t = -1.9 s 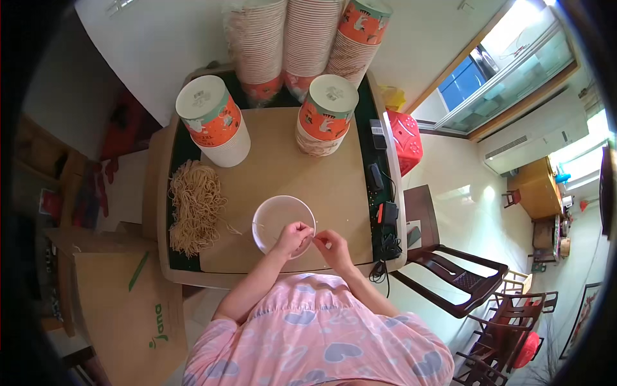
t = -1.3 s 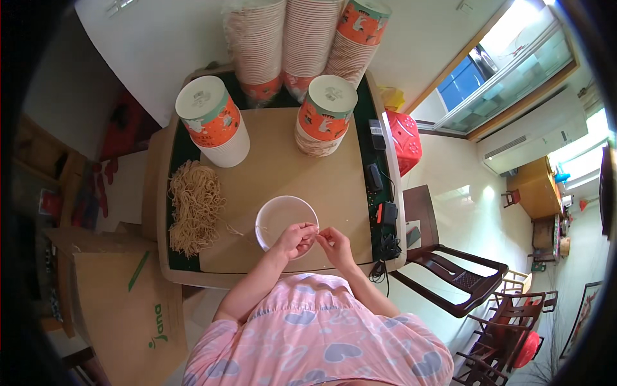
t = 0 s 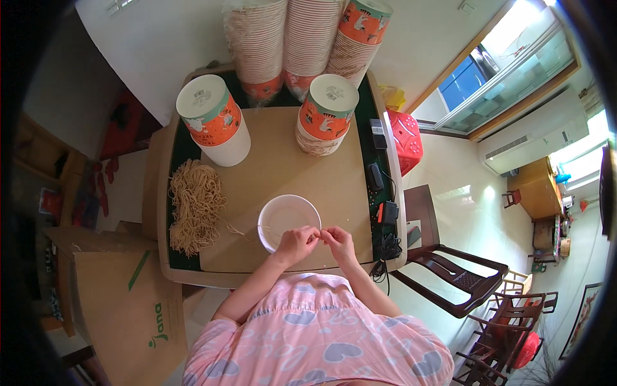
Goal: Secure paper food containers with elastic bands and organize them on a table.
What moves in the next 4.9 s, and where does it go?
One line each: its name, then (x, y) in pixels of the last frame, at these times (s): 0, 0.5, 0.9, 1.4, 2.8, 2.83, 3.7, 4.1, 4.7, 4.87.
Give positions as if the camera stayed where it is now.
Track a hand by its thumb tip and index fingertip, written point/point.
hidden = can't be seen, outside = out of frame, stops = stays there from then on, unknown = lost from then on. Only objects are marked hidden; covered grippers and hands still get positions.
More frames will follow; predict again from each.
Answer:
left hand: (317, 238)/(316, 237) (317, 235)/(316, 233) (317, 234)/(315, 231) (316, 234)/(314, 233) (314, 232)/(312, 232) (314, 232)/(312, 232) (314, 233)/(313, 231) (314, 232)/(312, 229) (310, 228)/(317, 233) (310, 227)/(316, 232)

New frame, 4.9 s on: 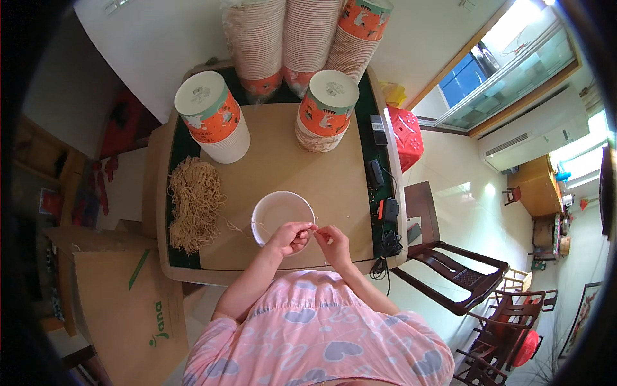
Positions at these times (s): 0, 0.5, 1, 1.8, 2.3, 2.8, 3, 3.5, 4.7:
left hand: (308, 224)/(314, 229) (318, 237)/(317, 235) (315, 234)/(313, 233) (314, 230)/(312, 229) (313, 229)/(311, 228) (312, 228)/(311, 228) stops

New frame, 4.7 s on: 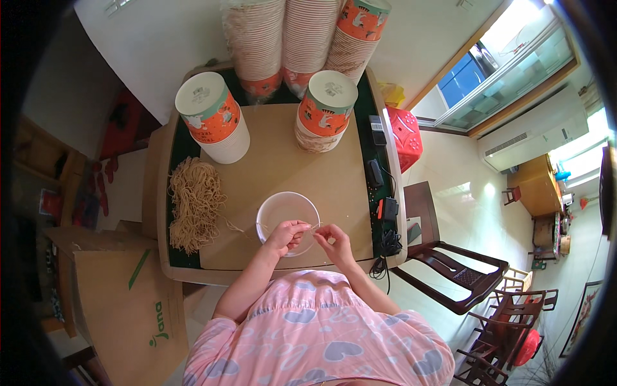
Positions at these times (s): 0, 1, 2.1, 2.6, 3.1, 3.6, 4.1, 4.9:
left hand: (307, 226)/(308, 228) (316, 238)/(316, 235) (314, 235)/(313, 232) (315, 233)/(313, 232) stops

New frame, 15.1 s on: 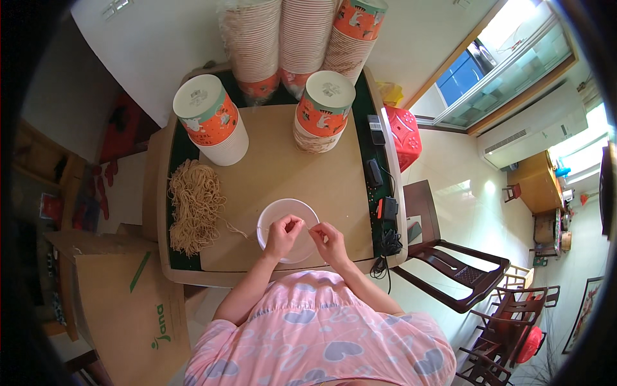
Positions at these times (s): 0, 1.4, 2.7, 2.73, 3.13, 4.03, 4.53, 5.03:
orange and green paper tub with white interior: (288, 231) (286, 230) (300, 233) (299, 232) (305, 223) (342, 109) (357, 40) (343, 65)
thin beige string: (307, 227) (311, 222) (307, 224) (306, 221) (292, 207) (296, 116) hidden hidden
left hand: (302, 223)/(301, 225) (311, 222)/(309, 219) (287, 216)/(290, 225) (283, 212)/(289, 220) (252, 200)/(259, 204) (290, 105)/(287, 103) (321, 60)/(313, 67) (323, 111)/(318, 110)
right hand: (312, 232)/(314, 232) (310, 231)/(311, 227) (325, 225)/(327, 220) (325, 226)/(328, 220) (337, 218)/(338, 211) (386, 111)/(387, 99) (374, 63)/(362, 52) (353, 97)/(342, 86)

